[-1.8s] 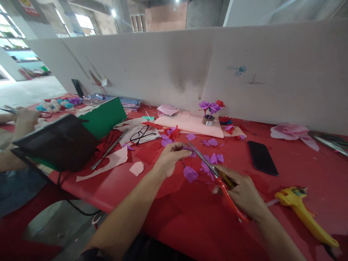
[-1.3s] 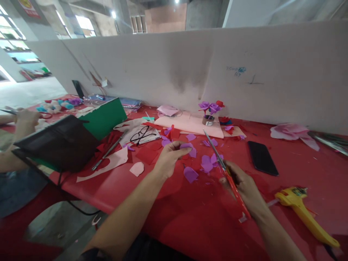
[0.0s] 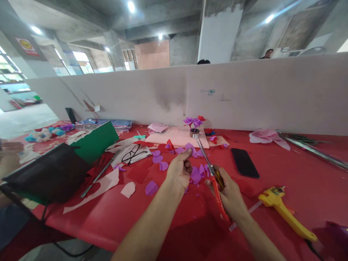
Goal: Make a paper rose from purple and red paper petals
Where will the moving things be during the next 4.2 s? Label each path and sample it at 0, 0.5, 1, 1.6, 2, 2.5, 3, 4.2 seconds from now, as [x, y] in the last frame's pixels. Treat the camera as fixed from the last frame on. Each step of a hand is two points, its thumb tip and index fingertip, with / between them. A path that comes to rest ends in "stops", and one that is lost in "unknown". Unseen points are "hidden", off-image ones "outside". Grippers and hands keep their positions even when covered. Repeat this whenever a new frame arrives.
purple paper petal: [190, 149] [187, 152] [186, 153] [182, 151] [182, 150] [182, 151] [184, 152] [200, 181]
left hand: [192, 151]/[188, 152] [195, 152]/[189, 158] [193, 151]/[191, 164] [190, 153]/[186, 156] [187, 152]/[182, 155] [189, 154]/[183, 156] [190, 154]/[185, 157] [200, 181]/[198, 180]
right hand: [207, 180]/[209, 169] [204, 185]/[207, 170] [205, 183]/[207, 169] [205, 183]/[206, 170] [206, 182]/[205, 173] [206, 183]/[206, 172] [209, 179]/[210, 172] [206, 180]/[206, 179]

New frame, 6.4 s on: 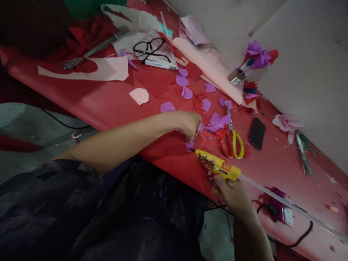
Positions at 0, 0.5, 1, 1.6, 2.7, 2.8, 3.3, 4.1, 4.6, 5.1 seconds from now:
yellow hot glue gun: [227, 170] [221, 168] [241, 164] [262, 160] stops
purple and red paper rose: [202, 104] [202, 104] [202, 104] [208, 118] [203, 104] [202, 103] [198, 103] [200, 108] [201, 111] [207, 120]
purple paper petal: [190, 146] [190, 146] [208, 136] [229, 138] [267, 121] [268, 121] [264, 120] [267, 121] [275, 122] [257, 124]
left hand: [188, 142]/[192, 142] [188, 141]/[192, 143] [208, 133]/[207, 131] [231, 134]/[232, 129] [256, 117]/[240, 126] [258, 119]/[241, 127] [258, 123]/[236, 128] [251, 123]/[239, 129] [242, 122]/[235, 129] [250, 125]/[242, 130]

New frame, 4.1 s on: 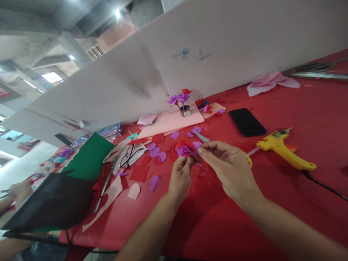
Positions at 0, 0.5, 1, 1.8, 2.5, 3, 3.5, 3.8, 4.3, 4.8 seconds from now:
purple and red paper rose: [184, 150] [188, 151] [197, 153] [196, 149] [195, 146] [197, 147] [199, 150] [199, 151] stops
right hand: [199, 149]/[197, 150] [203, 150]/[200, 151] [197, 155]/[195, 148] [192, 162]/[189, 152] [192, 156]/[193, 154] [196, 157]/[195, 155] [197, 159]/[195, 159] [197, 156]/[194, 154] [196, 159]/[195, 154] [194, 161]/[186, 153]

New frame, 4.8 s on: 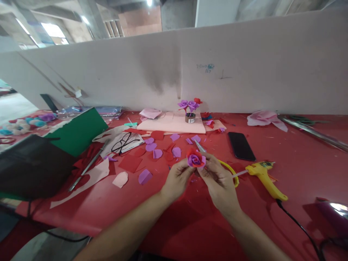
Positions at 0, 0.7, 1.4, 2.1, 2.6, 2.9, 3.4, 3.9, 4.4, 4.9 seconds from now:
left hand: [199, 165]/[204, 169] [197, 162]/[195, 174] [196, 163]/[197, 165] [197, 166]/[197, 168] [197, 167]/[198, 166] [198, 169]/[198, 167] [196, 168]/[196, 167] [198, 169]/[198, 168] [194, 166]/[192, 164] [195, 168]/[191, 166]
right hand: [198, 167]/[193, 157] [193, 163]/[188, 171] [213, 153]/[208, 156] [209, 157]/[209, 160] [211, 156]/[208, 161] [209, 159]/[207, 162] [206, 160]/[206, 165] [205, 161]/[206, 163] [200, 163]/[200, 160] [193, 170]/[194, 161]

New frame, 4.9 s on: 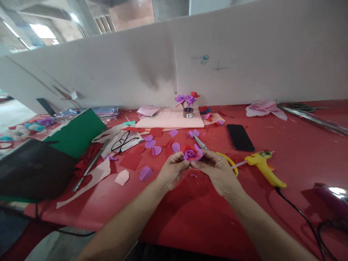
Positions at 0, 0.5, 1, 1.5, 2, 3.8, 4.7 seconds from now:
purple and red paper rose: [192, 154] [190, 158] [184, 158] [178, 155] [176, 154] [129, 130] [150, 151]
left hand: [193, 161]/[189, 160] [194, 164]/[191, 160] [191, 161]/[190, 162] [188, 156]/[187, 155] [185, 153]/[185, 152] [149, 136]/[149, 138] [173, 149]/[172, 152]
right hand: [191, 163]/[192, 154] [191, 166]/[194, 160] [197, 159]/[196, 157] [200, 156]/[199, 153] [194, 163]/[191, 160] unknown

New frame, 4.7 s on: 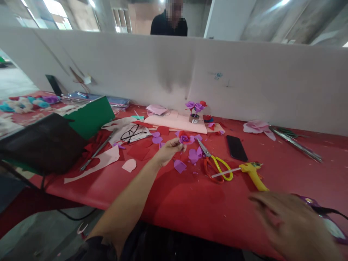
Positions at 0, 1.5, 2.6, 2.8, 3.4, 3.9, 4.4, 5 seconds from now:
purple and red paper rose: [184, 138] [214, 157] [176, 140] [176, 136] stops
red paper petal: hidden hidden hidden hidden hidden [178, 153] [188, 157] [188, 171]
left hand: [186, 145]/[183, 148] [194, 171]/[190, 172] [173, 149]/[172, 149] [177, 147]/[175, 147] [171, 145]/[171, 143] [180, 153]/[178, 152] [191, 155]/[189, 153] [189, 169]/[187, 166]
right hand: [235, 196]/[236, 196] [199, 157]/[197, 155] [197, 152]/[195, 151] [195, 153]/[192, 152] [194, 155]/[190, 153] [194, 155]/[191, 153] [190, 157]/[190, 156] [237, 162]/[235, 160]

